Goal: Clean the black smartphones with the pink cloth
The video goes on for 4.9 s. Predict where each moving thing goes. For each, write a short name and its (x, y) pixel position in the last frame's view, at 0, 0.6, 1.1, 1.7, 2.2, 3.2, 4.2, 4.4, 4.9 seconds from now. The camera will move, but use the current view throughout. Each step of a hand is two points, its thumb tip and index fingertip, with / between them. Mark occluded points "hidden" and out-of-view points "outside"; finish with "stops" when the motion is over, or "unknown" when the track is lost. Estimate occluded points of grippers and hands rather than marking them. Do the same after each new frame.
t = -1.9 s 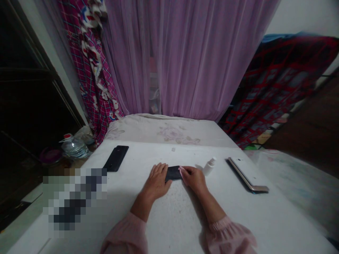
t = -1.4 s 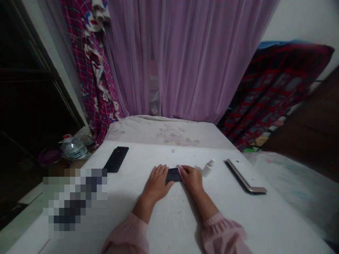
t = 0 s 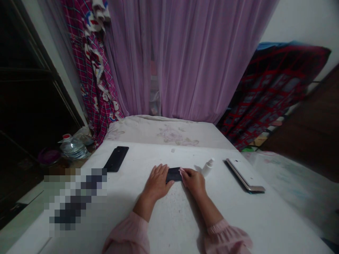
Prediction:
pink cloth: (183, 173) (178, 167) (185, 181) (172, 168) (182, 180) (171, 165) (188, 185) (183, 183) (179, 177)
left hand: (172, 180)/(169, 167) (172, 181)/(170, 168) (176, 186)/(167, 165) (178, 192)/(168, 165) stops
right hand: (181, 169)/(180, 170) (179, 165)/(177, 166) (184, 178)/(181, 178) (171, 164)/(171, 165) (180, 177)/(177, 177) (169, 162)/(168, 162) (185, 178)/(183, 179) (182, 181)/(179, 180) (178, 174)/(175, 174)

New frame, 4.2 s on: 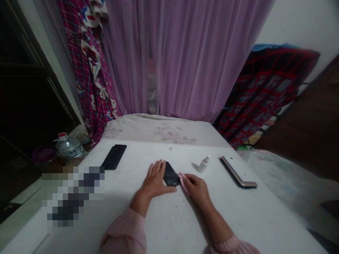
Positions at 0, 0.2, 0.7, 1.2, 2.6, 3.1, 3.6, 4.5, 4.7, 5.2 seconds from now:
pink cloth: (184, 181) (180, 180) (176, 174) (171, 166) (188, 179) (192, 177) (192, 176) (180, 172) (180, 170) (175, 173)
right hand: (182, 174)/(180, 176) (179, 178)/(176, 177) (175, 171)/(172, 172) (170, 164)/(168, 164) (185, 172)/(183, 172) (190, 170)/(186, 169) (190, 170)/(187, 170) (181, 171)/(177, 169) (180, 172)/(177, 167) (176, 175)/(174, 168)

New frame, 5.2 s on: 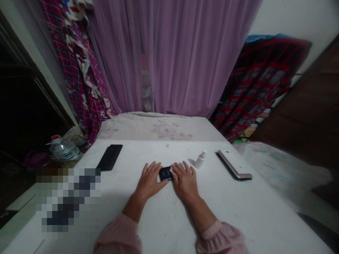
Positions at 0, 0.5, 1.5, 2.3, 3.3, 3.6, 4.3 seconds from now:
pink cloth: (172, 170) (169, 173) (171, 170) (176, 171) (170, 177) (175, 173) (176, 170)
right hand: (173, 173)/(171, 166) (170, 175)/(168, 166) (172, 172)/(171, 163) (176, 174)/(177, 163) (168, 183)/(169, 170) (175, 176)/(176, 165) (175, 178)/(175, 169)

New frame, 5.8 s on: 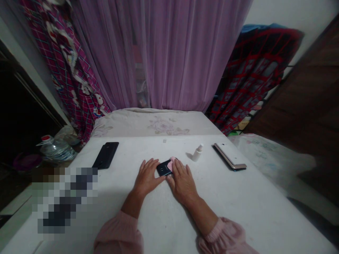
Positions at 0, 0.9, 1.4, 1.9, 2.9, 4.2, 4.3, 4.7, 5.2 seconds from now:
pink cloth: (171, 164) (168, 168) (174, 162) (171, 160) (172, 159) (168, 160) (164, 161) (170, 158) (175, 161)
right hand: (168, 177)/(170, 163) (164, 182)/(167, 166) (169, 174)/(174, 160) (168, 170)/(171, 159) (172, 167)/(172, 157) (169, 167)/(168, 158) (166, 170)/(164, 160) (170, 163)/(170, 156) (174, 167)/(176, 160)

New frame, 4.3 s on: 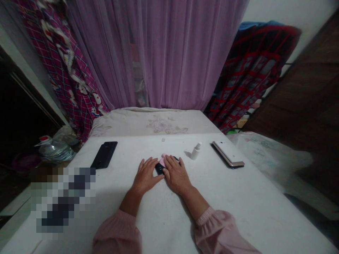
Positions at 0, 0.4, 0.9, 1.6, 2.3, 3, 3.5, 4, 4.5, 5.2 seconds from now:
pink cloth: (163, 160) (168, 157) (174, 159) (171, 157) (171, 157) (170, 158) (161, 161) (166, 159) (169, 158) (176, 166)
right hand: (164, 169)/(162, 159) (168, 162)/(169, 154) (172, 165)/(174, 158) (171, 162)/(172, 156) (171, 163)/(171, 156) (172, 164)/(171, 158) (163, 164)/(159, 159) (167, 162)/(165, 158) (171, 162)/(168, 155) (177, 175)/(176, 166)

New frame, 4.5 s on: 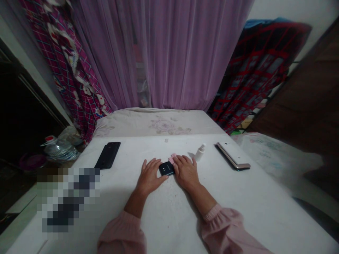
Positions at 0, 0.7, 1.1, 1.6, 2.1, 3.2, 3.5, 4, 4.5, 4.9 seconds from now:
pink cloth: (173, 159) (180, 167) (174, 158) (174, 161) (169, 161) (171, 161) (168, 161) (167, 162) (174, 160) (175, 162)
right hand: (175, 163)/(172, 156) (181, 177)/(180, 168) (175, 165)/(174, 158) (174, 170)/(174, 161) (171, 170)/(169, 161) (172, 169)/(170, 160) (170, 169)/(168, 160) (168, 169)/(166, 161) (173, 170)/(174, 160) (172, 174)/(174, 162)

